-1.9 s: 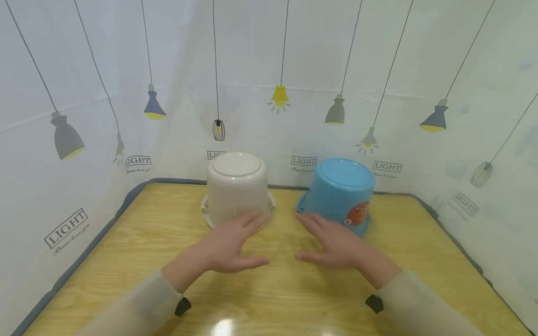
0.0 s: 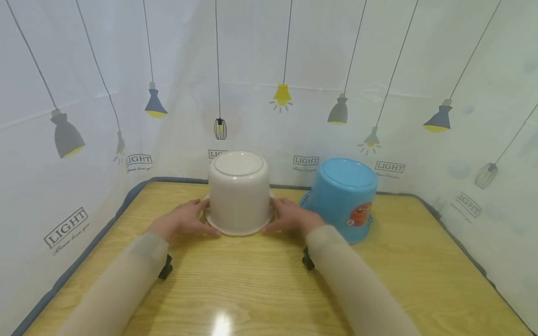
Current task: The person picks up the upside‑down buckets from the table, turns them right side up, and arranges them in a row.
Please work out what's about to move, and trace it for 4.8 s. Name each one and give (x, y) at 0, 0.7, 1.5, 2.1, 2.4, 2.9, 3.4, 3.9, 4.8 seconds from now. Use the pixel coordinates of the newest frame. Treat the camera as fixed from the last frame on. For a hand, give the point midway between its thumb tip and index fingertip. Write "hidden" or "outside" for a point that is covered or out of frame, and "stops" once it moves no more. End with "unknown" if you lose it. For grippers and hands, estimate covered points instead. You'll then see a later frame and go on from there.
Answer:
white plastic bucket: (240, 192) (240, 191) (240, 182) (240, 174) (240, 169) (240, 162) (241, 165) (239, 172) (239, 178)
left hand: (220, 212) (221, 210) (217, 201) (216, 196) (213, 192) (209, 182) (208, 178) (206, 176) (204, 177)
right hand: (265, 210) (263, 208) (265, 202) (268, 198) (270, 195) (274, 185) (278, 182) (277, 181) (280, 177)

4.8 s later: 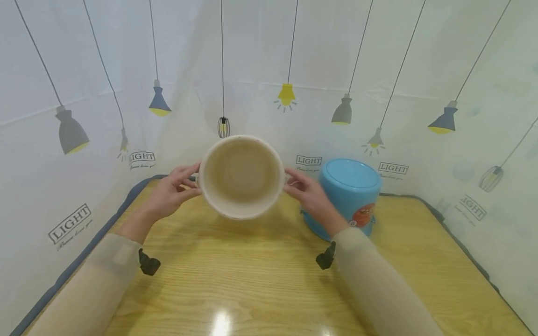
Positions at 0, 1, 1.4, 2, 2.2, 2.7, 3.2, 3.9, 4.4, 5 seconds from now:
left hand: (207, 176) (207, 165) (208, 157) (212, 156) (212, 158) (211, 159) (199, 167) (236, 202) (274, 222) (308, 226)
right hand: (283, 177) (285, 166) (285, 158) (284, 160) (282, 161) (282, 162) (290, 164) (309, 204) (331, 224) (364, 236)

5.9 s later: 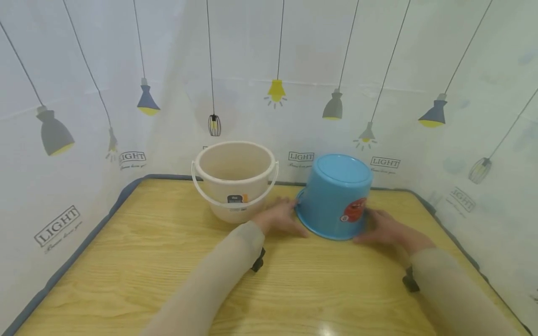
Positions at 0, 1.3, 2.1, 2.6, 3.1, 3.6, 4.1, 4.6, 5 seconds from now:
blue plastic bucket: (335, 196) (336, 195) (337, 187) (337, 183) (339, 176) (341, 171) (345, 178) (349, 184) (349, 186)
left hand: (303, 212) (304, 210) (306, 203) (306, 203) (307, 198) (305, 190) (305, 189) stops
right hand: (354, 218) (351, 217) (358, 210) (361, 209) (366, 204) (372, 198) (378, 192) (382, 185) (383, 184)

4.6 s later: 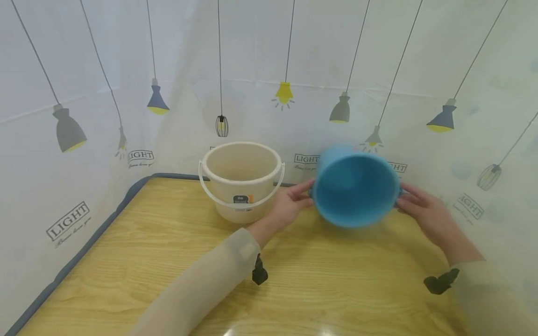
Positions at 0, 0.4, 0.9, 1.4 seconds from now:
left hand: (315, 189) (312, 188) (313, 186) (313, 174)

